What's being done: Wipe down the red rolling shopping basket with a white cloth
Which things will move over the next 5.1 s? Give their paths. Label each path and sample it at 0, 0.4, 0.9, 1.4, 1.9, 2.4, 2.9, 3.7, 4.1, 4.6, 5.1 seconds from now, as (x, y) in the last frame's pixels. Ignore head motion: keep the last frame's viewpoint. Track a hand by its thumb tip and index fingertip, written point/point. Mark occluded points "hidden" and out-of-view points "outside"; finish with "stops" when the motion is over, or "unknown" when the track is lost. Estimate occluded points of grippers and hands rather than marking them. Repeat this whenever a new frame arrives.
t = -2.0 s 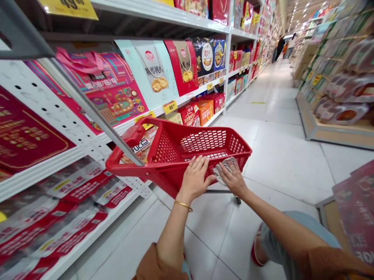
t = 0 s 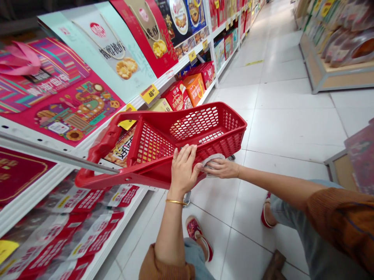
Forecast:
white cloth: (212, 163) (223, 157) (203, 146) (205, 145) (217, 140) (220, 149) (216, 150) (226, 149) (227, 148) (213, 152) (227, 148)
left hand: (202, 163)/(197, 146) (201, 162)/(196, 145) (200, 164)/(195, 148) (202, 164)/(196, 148) (201, 165)/(196, 147) (204, 172)/(197, 151) (220, 168)/(205, 147) (220, 168)/(207, 146) (220, 168)/(207, 146) (217, 165)/(208, 148) (221, 166)/(210, 147)
right hand: (212, 172)/(204, 173) (222, 165)/(214, 166) (201, 156)/(192, 150) (203, 152)/(194, 143) (214, 145)/(210, 135) (218, 153)/(214, 143) (215, 154)/(212, 143) (226, 151)/(220, 141) (228, 150)/(221, 140) (213, 156)/(206, 145) (228, 150)/(221, 140)

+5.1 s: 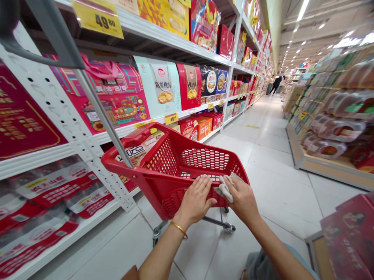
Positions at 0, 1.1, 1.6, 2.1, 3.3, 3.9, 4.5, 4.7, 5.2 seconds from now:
red rolling shopping basket: (178, 167) (180, 168) (181, 168) (182, 167) (188, 167) stops
white cloth: (226, 187) (221, 189) (233, 186) (222, 185) (215, 194) (218, 186) (214, 197) (213, 199) (218, 189)
left hand: (218, 201)/(212, 180) (215, 200)/(210, 180) (213, 198)/(209, 178) (210, 194)/(208, 178) stops
right hand: (226, 189)/(222, 178) (219, 189)/(219, 178) (230, 188)/(229, 176) (216, 192)/(213, 180) (215, 200)/(207, 193) (214, 196)/(209, 188) (210, 202)/(204, 197) (209, 205)/(203, 201) (212, 199)/(208, 194)

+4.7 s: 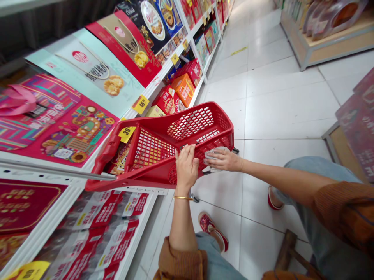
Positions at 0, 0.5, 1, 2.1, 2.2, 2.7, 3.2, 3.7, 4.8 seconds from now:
white cloth: (215, 157) (211, 148) (214, 155) (213, 159) (214, 160) (212, 157) (216, 156) (217, 161) (222, 142)
left hand: (197, 158)/(196, 145) (200, 158)/(196, 145) (200, 158)/(196, 144) (200, 157)/(198, 144) (199, 157)/(198, 144) (200, 158)/(198, 144) (199, 157)/(198, 144) (201, 158)/(197, 144) (207, 163)/(204, 145)
right hand: (214, 164)/(206, 164) (210, 160)/(203, 159) (212, 163)/(205, 163) (210, 167)/(204, 167) (211, 169)/(205, 168) (211, 166)/(203, 166) (215, 163)/(207, 165) (216, 169)/(210, 170) (222, 145)/(216, 136)

